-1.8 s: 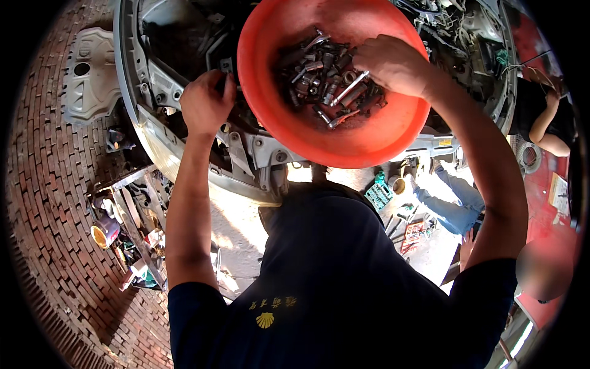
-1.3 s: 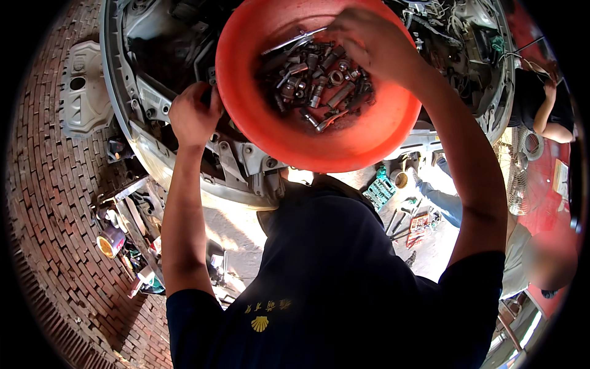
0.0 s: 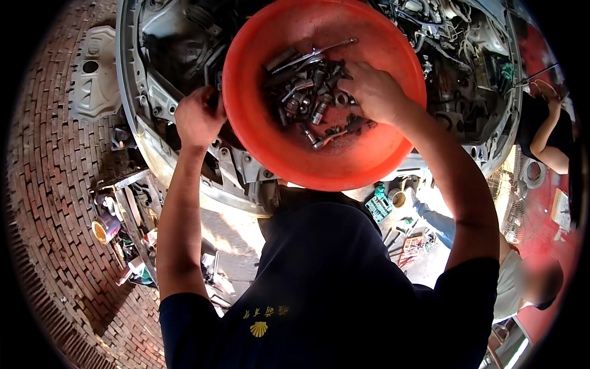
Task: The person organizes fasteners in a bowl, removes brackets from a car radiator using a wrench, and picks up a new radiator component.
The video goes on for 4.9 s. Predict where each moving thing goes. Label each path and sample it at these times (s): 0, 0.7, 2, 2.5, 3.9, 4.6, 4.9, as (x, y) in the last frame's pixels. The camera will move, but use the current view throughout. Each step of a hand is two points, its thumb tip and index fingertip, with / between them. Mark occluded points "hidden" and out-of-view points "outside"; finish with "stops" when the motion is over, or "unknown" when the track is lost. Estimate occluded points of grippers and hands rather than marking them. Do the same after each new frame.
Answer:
orange plastic bowl of fasteners: (324, 94) (324, 94) (324, 94) (324, 94) (329, 89) (395, 240) (374, 264)
left hand: (224, 91)/(214, 98) (223, 91)/(213, 99) (223, 91)/(219, 94) (222, 92)/(216, 96) (206, 96)/(198, 89) (235, 123)/(236, 115) (370, 170)/(383, 156)
right hand: (357, 106)/(345, 86) (349, 108)/(334, 91) (300, 93)/(301, 81) (326, 87)/(320, 91) (335, 158)/(332, 157) (364, 287)/(370, 270) (344, 285)/(347, 279)

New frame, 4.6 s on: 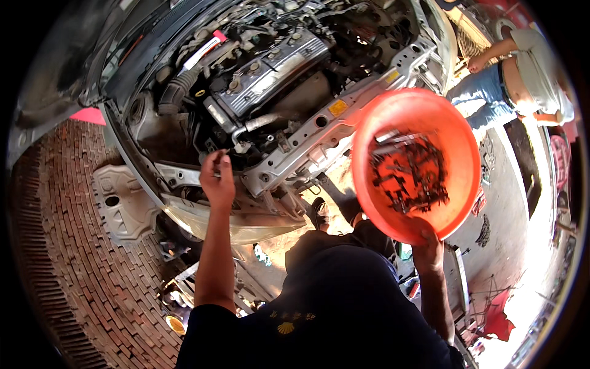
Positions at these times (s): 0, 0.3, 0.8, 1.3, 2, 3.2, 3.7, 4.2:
orange plastic bowl of fasteners: (415, 166) (434, 217) (403, 216) (383, 189) stops
left hand: (224, 157)/(223, 153) (326, 119)/(326, 104) (324, 73)/(312, 61) (297, 30)/(286, 33) (356, 84)/(340, 72) (276, 316)/(275, 316) (339, 326)/(334, 325) (311, 366)/(312, 353)
right hand: (425, 232)/(421, 213) (423, 257)/(423, 251) (400, 245)/(396, 245) (379, 211)/(378, 210) (390, 270)/(389, 270) (413, 219)/(417, 216) (401, 200)/(401, 199) (328, 281)/(329, 282)

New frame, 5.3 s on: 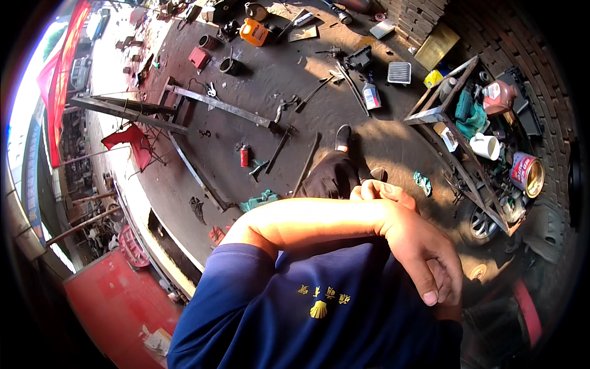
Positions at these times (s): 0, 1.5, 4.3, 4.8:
long gray metal bracket: hidden (342, 76) (279, 173) (283, 240)
left hand: (422, 309)/(451, 302) (264, 222)/(266, 230) (274, 192)/(275, 200) (285, 263)/(287, 263)
right hand: (388, 182)/(369, 199) (347, 97)/(352, 99) (235, 195)/(244, 199) (264, 286)/(262, 283)

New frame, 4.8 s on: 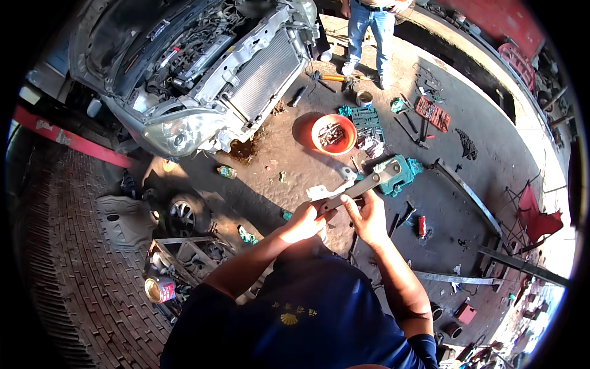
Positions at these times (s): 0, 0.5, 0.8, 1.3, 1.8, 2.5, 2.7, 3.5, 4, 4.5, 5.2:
long gray metal bracket: (356, 189) (355, 107) (338, 76) (315, 66) (300, 79) (268, 99) (268, 99) (260, 94) (258, 95) (257, 96) (252, 95)
left hand: (333, 214)/(332, 208) (268, 168)/(265, 160) (247, 175)/(245, 173) (256, 125)/(251, 125) (259, 65)/(258, 68) (268, 64)/(274, 64) (269, 67)/(274, 67) (251, 62)/(248, 60) (247, 55)/(238, 42) stops
right hand: (344, 199)/(351, 193) (333, 89)/(342, 90) (318, 61)/(328, 61) (306, 45)/(316, 51) (293, 56)/(293, 59) (272, 60)/(278, 66) (270, 65)/(277, 69) (266, 64)/(267, 69) (261, 67)/(264, 71) (259, 66)/(264, 70) (255, 69)/(265, 73)

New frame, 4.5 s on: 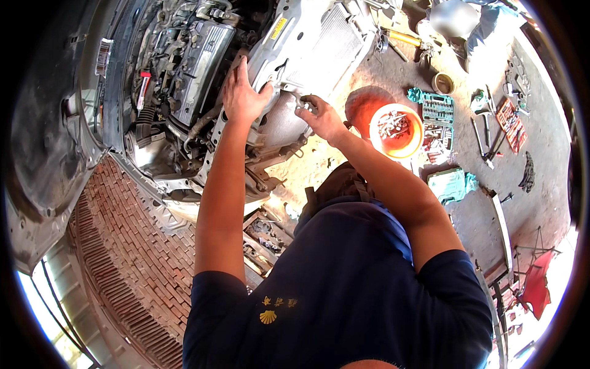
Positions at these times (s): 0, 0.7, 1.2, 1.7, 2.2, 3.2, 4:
left hand: (269, 83)/(243, 56) (267, 83)/(239, 57) (264, 82)/(238, 57) (262, 83)/(238, 57) (264, 82)/(239, 57) (266, 85)/(238, 57) (256, 83)/(233, 59)
right hand: (297, 113)/(305, 101) (290, 117)/(307, 103) (289, 115)/(302, 106) (288, 116)/(302, 107) (289, 116)/(302, 107) (292, 113)/(302, 106) (306, 131)/(317, 118)

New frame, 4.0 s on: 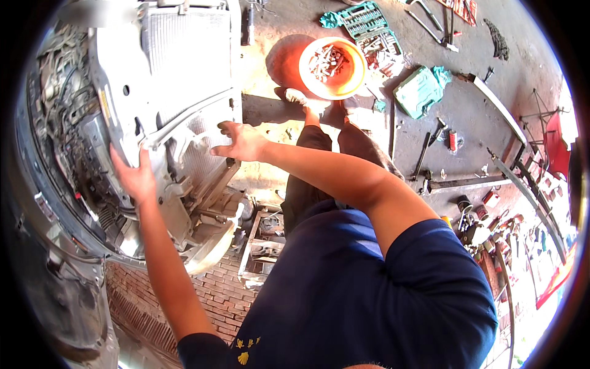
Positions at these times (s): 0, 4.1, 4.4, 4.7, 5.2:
long gray metal bracket: (189, 116) hidden (178, 147) (183, 144) (188, 130)
right hand: (215, 153)/(224, 125) (319, 65)/(322, 67) (325, 72)/(326, 72) (307, 119)/(308, 116) (232, 142)/(240, 139)

